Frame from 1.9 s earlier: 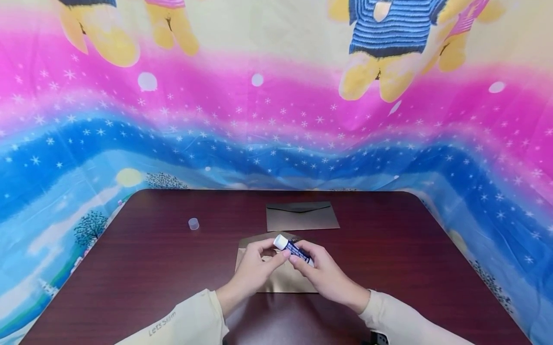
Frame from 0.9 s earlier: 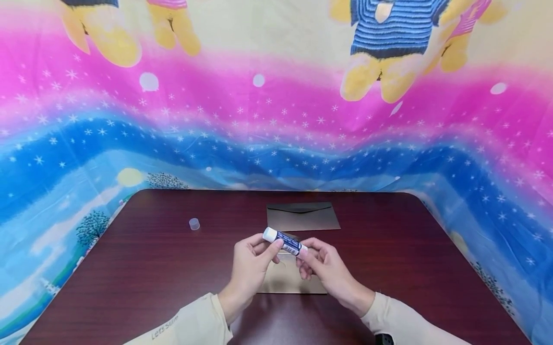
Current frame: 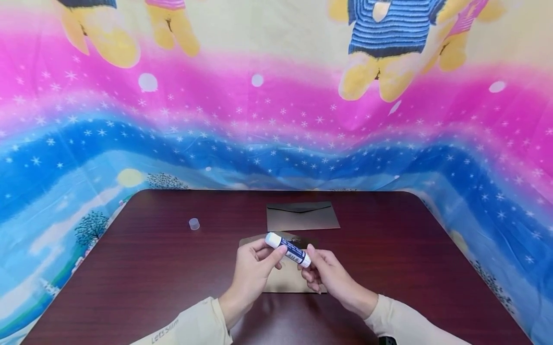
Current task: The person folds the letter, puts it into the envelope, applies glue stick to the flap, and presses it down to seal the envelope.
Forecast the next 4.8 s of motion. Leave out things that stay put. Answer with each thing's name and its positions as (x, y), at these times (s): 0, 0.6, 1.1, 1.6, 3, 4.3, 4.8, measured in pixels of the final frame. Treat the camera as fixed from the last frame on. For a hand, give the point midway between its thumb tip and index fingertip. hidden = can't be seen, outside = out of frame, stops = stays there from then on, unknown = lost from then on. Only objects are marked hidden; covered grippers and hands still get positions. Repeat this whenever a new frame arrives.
blue and white glue stick: (288, 250) (288, 248) (306, 237) (306, 238) (266, 246) (300, 247) (302, 239)
left hand: (288, 247) (291, 248) (265, 247) (257, 267) (253, 274) stops
right hand: (304, 259) (300, 252) (316, 237) (316, 237) (267, 248) (304, 250) (305, 240)

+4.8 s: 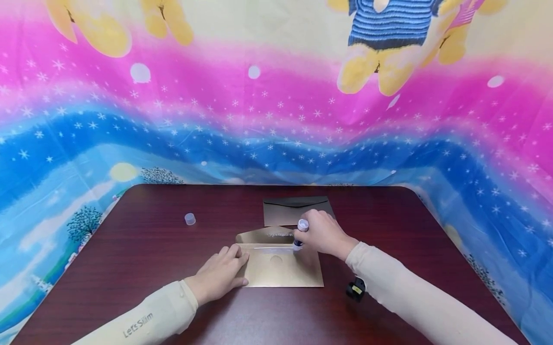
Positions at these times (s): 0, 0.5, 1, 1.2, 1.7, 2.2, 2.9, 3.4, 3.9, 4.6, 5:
blue and white glue stick: (300, 235) (267, 243) (274, 243) (282, 243) (299, 241) (308, 235) (305, 227) (304, 232) (302, 229) (285, 231) (278, 237)
left hand: (250, 269) (250, 269) (250, 269) (250, 269) (251, 269) (250, 269) (249, 269) (249, 268) (254, 261) (285, 233) (282, 228)
right hand: (302, 236) (269, 246) (277, 246) (285, 246) (302, 243) (311, 233) (313, 222) (312, 228) (312, 228) (294, 235) (281, 253)

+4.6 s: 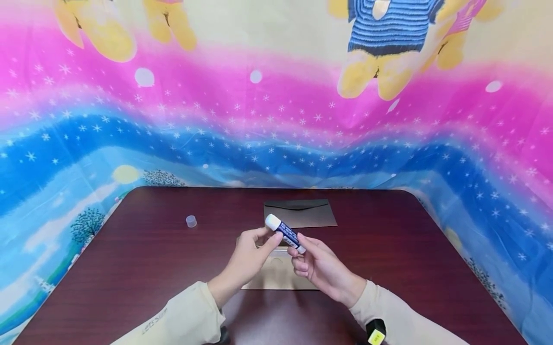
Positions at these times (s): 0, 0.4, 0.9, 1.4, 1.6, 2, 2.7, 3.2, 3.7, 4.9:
blue and white glue stick: (285, 233) (279, 239) (290, 246) (291, 249) (292, 252) (292, 252) (289, 247) (297, 244) stops
left hand: (285, 235) (283, 230) (295, 238) (298, 241) (297, 244) (298, 243) (294, 241) (271, 233) (225, 215) (192, 218)
right hand: (295, 237) (282, 255) (290, 270) (289, 273) (290, 275) (291, 275) (292, 256) (300, 254) stops

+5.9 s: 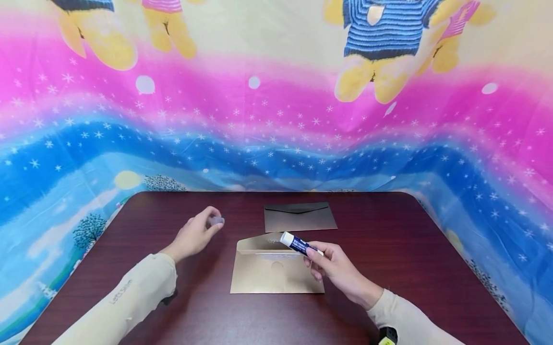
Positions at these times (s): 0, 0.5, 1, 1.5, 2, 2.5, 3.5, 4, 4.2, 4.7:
blue and white glue stick: (302, 246) (300, 244) (296, 250) (296, 255) (295, 261) (291, 268) (286, 272) (288, 272) (289, 273) (296, 272)
translucent glue stick cap: (217, 221) (249, 234) (265, 247) (269, 251) (268, 256) (268, 266) (264, 270) (271, 266) (272, 265) (283, 265)
left hand: (222, 222) (253, 235) (271, 249) (274, 252) (274, 259) (273, 271) (272, 273) (278, 269) (280, 269) (284, 267)
right hand: (306, 254) (306, 253) (301, 259) (300, 260) (298, 265) (294, 272) (288, 279) (281, 277) (282, 280) (291, 278)

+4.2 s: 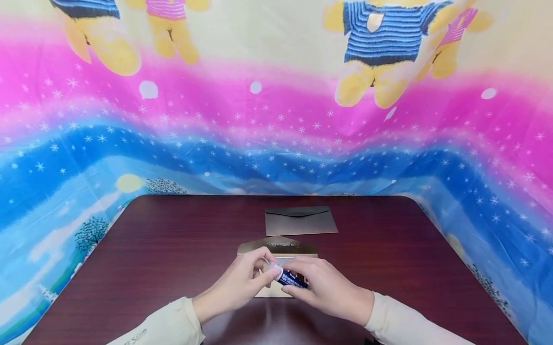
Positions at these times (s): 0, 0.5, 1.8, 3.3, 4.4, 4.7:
blue and white glue stick: (289, 276) (297, 275) (358, 241) (374, 239) stops
translucent glue stick cap: (273, 267) (283, 267) (349, 229) (367, 227) stops
left hand: (281, 272) (284, 270) (284, 280) (283, 289) stops
right hand: (283, 283) (292, 281) (356, 240) (375, 239) stops

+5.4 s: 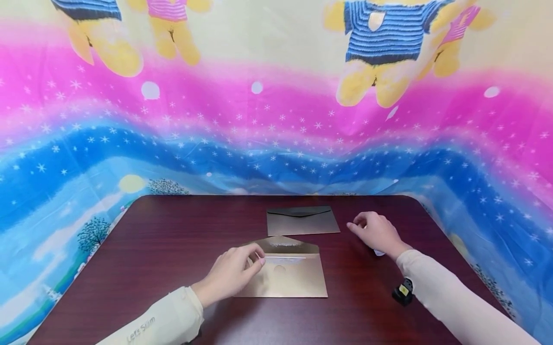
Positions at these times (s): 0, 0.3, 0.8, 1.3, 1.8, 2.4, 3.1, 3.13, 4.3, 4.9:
left hand: (266, 261) (256, 252) (253, 250) (258, 254) (261, 259) (260, 265) (279, 269) (282, 270) (277, 280) (259, 276)
right hand: (354, 226) (337, 234) (317, 245) (308, 254) (306, 258) (300, 264) (301, 271) stops

